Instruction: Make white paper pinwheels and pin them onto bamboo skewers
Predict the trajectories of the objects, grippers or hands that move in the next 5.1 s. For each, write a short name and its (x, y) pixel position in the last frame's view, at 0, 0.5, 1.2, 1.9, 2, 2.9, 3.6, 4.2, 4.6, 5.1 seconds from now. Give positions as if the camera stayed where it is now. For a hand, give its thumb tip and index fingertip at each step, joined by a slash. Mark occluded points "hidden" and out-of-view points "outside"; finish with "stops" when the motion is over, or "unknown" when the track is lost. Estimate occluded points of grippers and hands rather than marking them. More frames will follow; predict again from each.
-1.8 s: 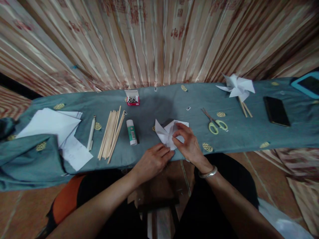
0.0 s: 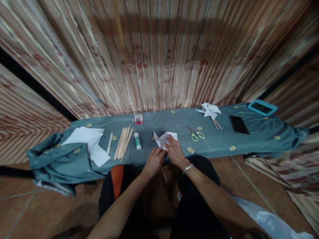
left hand: (163, 156)/(167, 152) (158, 153)/(164, 150) (169, 157)/(170, 153) (166, 155)/(168, 155) (166, 155)/(168, 155) (167, 157)/(170, 153) stops
right hand: (168, 149)/(163, 146) (173, 135)/(170, 129) (176, 141)/(176, 138) (184, 150)/(178, 150) (181, 149)/(177, 148) (170, 146)/(170, 148) (170, 147)/(170, 148) (170, 147)/(171, 149) (171, 147)/(171, 149) (170, 147)/(168, 146)

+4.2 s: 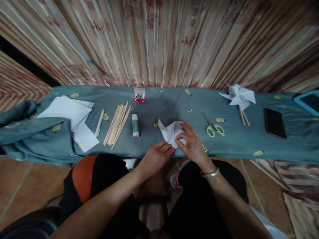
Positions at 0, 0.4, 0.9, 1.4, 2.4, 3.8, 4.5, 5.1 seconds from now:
white paper pinwheel: (171, 134) (171, 134) (171, 134) (171, 134) (169, 136) (168, 131) (160, 131) (131, 110)
left hand: (170, 155)/(174, 152) (170, 155)/(174, 151) (170, 155)/(173, 151) (170, 155)/(173, 152) (158, 141)/(163, 138) (157, 126)/(164, 131) (152, 122)/(160, 123) (135, 121)/(134, 114)
right hand: (176, 140)/(176, 142) (176, 140)/(176, 142) (176, 140)/(173, 137) (175, 140)/(172, 137) (176, 145)/(170, 137) (176, 138)/(166, 132) (164, 145)/(162, 129) (136, 130)/(135, 117)

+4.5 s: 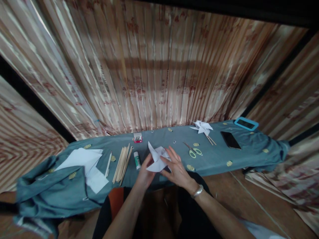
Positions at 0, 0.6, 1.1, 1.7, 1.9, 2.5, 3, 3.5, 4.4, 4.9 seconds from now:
white paper pinwheel: (158, 159) (139, 147) (137, 151) (111, 149) (113, 143) (112, 143) (110, 141) (110, 142) (120, 140) (122, 139)
left hand: (152, 153)/(157, 153) (143, 153)/(140, 150) (140, 154)/(139, 152) (114, 153)/(111, 150) (116, 146)/(115, 143) (114, 145)/(112, 143) (113, 143)/(110, 143) (113, 143)/(111, 142) (123, 140)/(120, 140) (125, 140)/(122, 139)
right hand: (162, 169)/(159, 157) (143, 159)/(141, 152) (142, 161)/(139, 155) (153, 146)/(151, 144) (149, 151)/(145, 149) (145, 163)/(143, 167) (141, 142)/(139, 143) (137, 139)/(138, 140) unknown

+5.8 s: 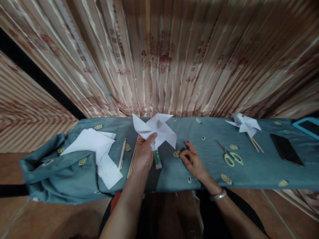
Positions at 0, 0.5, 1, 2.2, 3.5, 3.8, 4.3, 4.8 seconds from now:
white paper pinwheel: (155, 131) (166, 134) (168, 136) (186, 143) stops
small metal pin: (180, 154) (184, 153) (182, 156) (188, 149) (188, 150) stops
left hand: (159, 133)/(155, 130) (170, 137)/(164, 134) (171, 139)/(165, 136) (188, 148)/(186, 144) (189, 150)/(186, 146) (189, 150)/(186, 146) (190, 151)/(187, 147) (194, 152)/(189, 148)
right hand: (181, 155)/(180, 156) (186, 155)/(183, 153) (184, 156)/(182, 157) (191, 151)/(189, 152) (191, 152)/(190, 152) stops

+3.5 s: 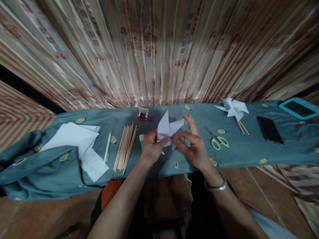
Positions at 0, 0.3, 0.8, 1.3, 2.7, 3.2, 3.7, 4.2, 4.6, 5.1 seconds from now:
white paper pinwheel: (169, 132) (170, 132) (169, 134) (168, 133) (173, 137) stops
left hand: (171, 137)/(169, 133) (171, 138)/(169, 134) (173, 139)/(171, 134) (176, 140)/(172, 136) (176, 137)/(172, 136) (177, 139)/(173, 138) (177, 140)/(174, 141) (176, 140)/(172, 139) stops

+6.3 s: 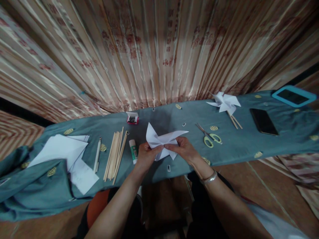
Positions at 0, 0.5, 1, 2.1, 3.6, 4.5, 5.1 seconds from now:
white paper pinwheel: (163, 143) (163, 142) (161, 143) (165, 136) (158, 165) (171, 172) (171, 172)
small metal pin: (163, 146) (163, 145) (161, 146) (165, 137) hidden hidden hidden
bamboo skewer: hidden hidden hidden (120, 157) (155, 150) (161, 154) (162, 155)
left hand: (165, 146)/(162, 144) (164, 147)/(163, 144) (161, 147)/(161, 144) (123, 149)/(125, 145) (159, 153)/(158, 152) (161, 157)/(162, 156) (159, 159)/(160, 156)
right hand: (164, 146)/(163, 143) (163, 145)/(163, 142) (160, 147)/(161, 143) (167, 138)/(168, 136) (158, 163)/(157, 162) (170, 163)/(166, 156) (168, 162)/(167, 158)

